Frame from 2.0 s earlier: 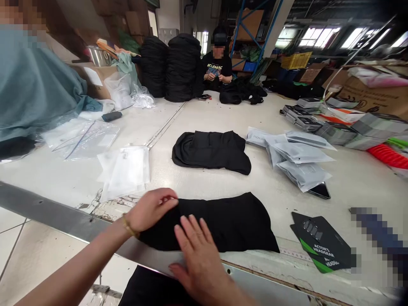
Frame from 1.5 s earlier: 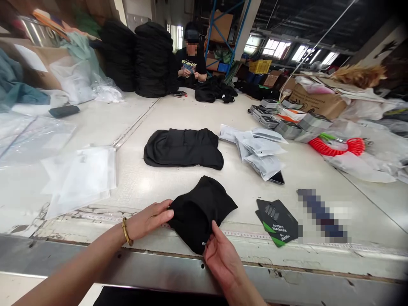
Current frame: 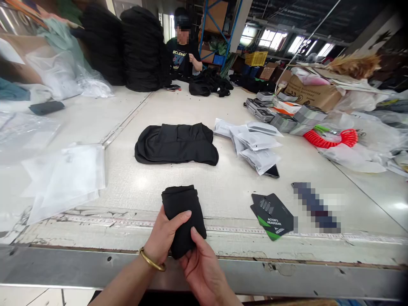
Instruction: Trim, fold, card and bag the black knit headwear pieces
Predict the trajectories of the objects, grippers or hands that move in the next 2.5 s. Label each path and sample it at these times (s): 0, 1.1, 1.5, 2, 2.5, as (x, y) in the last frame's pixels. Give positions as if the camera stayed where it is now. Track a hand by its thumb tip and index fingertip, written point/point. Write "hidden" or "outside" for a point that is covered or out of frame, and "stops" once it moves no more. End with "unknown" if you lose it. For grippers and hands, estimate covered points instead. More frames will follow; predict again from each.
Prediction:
black knit balaclava: (184, 218) (175, 234) (178, 228) (164, 205) (157, 209)
black and green header card: (273, 215) (264, 210) (205, 209) (170, 212) (160, 225)
left hand: (190, 211)/(184, 201) (182, 227)/(183, 213) (177, 214)/(175, 202) (168, 220)/(171, 200) (168, 218)/(165, 197)
right hand: (195, 224)/(189, 221) (260, 210)/(279, 193) (201, 219)/(217, 189) unknown

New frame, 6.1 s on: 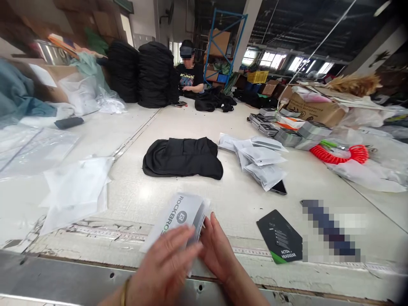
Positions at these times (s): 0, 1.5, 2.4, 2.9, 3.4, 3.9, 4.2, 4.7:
black knit balaclava: (183, 158) (183, 158) (178, 157) (184, 169) (180, 222) (174, 227) (187, 224) (196, 222)
frosted ROCKBROS zip bag: (178, 228) (215, 190) (267, 146) stops
left hand: (186, 258)/(200, 239) (176, 177)/(174, 168) unknown
right hand: (212, 211)/(191, 208) (243, 186)/(241, 193) (217, 178)/(217, 169) (236, 190)/(234, 187) (237, 193)/(237, 186) (222, 210)/(222, 198) (144, 261)/(142, 237) (211, 231)/(208, 229)

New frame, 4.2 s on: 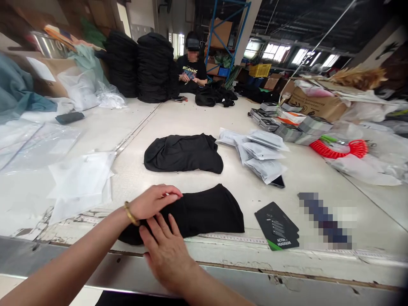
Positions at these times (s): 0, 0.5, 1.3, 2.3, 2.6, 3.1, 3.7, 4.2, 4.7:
black knit balaclava: (188, 214) (196, 212) (197, 223) (183, 251) (184, 235) (184, 231) (184, 231) (184, 231) (186, 227)
black and green header card: (277, 226) (277, 226) (277, 226) (277, 226) (277, 226) (275, 227) (269, 226) (253, 226) (185, 234)
left hand: (175, 196)/(178, 197) (173, 221)/(177, 216) (189, 206)/(184, 213) (186, 233)/(176, 206) (187, 222)/(176, 194) (203, 234)/(205, 211) (191, 228)/(194, 207) (174, 223)/(170, 201) (177, 224)/(171, 209)
right hand: (148, 248)/(145, 226) (210, 220)/(207, 219) (213, 214)/(206, 215) (203, 239)/(199, 222) unknown

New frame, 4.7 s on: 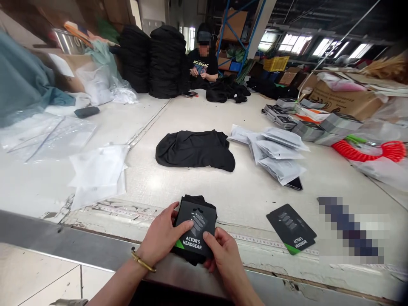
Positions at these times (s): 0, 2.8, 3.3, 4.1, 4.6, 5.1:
black knit balaclava: (196, 223) (207, 231) (205, 255) hidden hidden hidden
black and green header card: (195, 229) (219, 228) (201, 249) hidden hidden hidden
frosted ROCKBROS zip bag: (99, 168) (183, 202) (185, 199) (186, 228) (178, 232) (177, 238)
left hand: (189, 220)/(182, 204) (184, 228)/(191, 229) (187, 230)/(209, 219) (199, 231)/(208, 210) (204, 189)/(201, 194) (207, 192)/(204, 198)
right hand: (202, 229)/(211, 243) (222, 225)/(216, 220) (204, 235)/(200, 223) (202, 211)/(193, 222) (204, 192)/(206, 200) (206, 206)/(208, 214)

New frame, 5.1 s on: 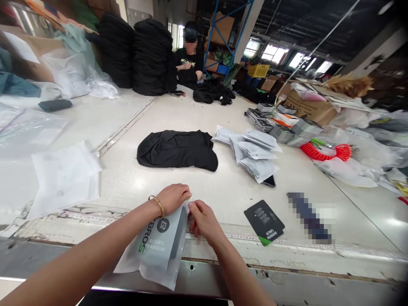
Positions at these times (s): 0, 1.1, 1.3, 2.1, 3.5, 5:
black knit balaclava: (178, 150) (178, 150) (178, 150) (181, 149) (161, 230) (164, 235)
frosted ROCKBROS zip bag: (157, 241) (260, 146) (259, 142) stops
left hand: (190, 192)/(187, 199) (169, 172)/(165, 162) (167, 171)/(167, 164) (156, 158)/(158, 158) (124, 193)/(122, 187) outside/(132, 257)
right hand: (188, 206)/(190, 215) (259, 156)/(255, 160) (224, 175)/(223, 175) (219, 159)/(215, 158) (204, 229)/(200, 214) (227, 274)/(214, 261)

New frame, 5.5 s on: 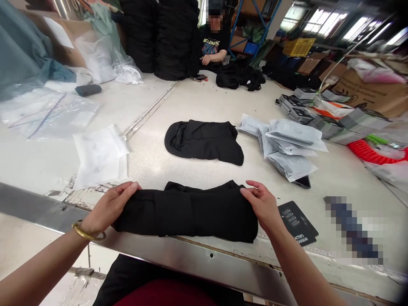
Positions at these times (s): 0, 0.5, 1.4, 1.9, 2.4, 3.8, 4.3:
black knit balaclava: (186, 212) (186, 207) (188, 203) (187, 206) (207, 196) (188, 207) (193, 225)
left hand: (136, 185)/(141, 194) (147, 182)/(148, 180) (188, 203)/(198, 192) (180, 194)/(188, 188) (182, 193)/(186, 194) (187, 195)/(181, 184) (190, 228)/(198, 202)
right hand: (246, 189)/(248, 182) (241, 192)/(247, 179) (196, 263)/(192, 244) (169, 242)/(163, 227) (216, 202)/(214, 209) (199, 212)/(194, 213) (204, 222)/(193, 211)

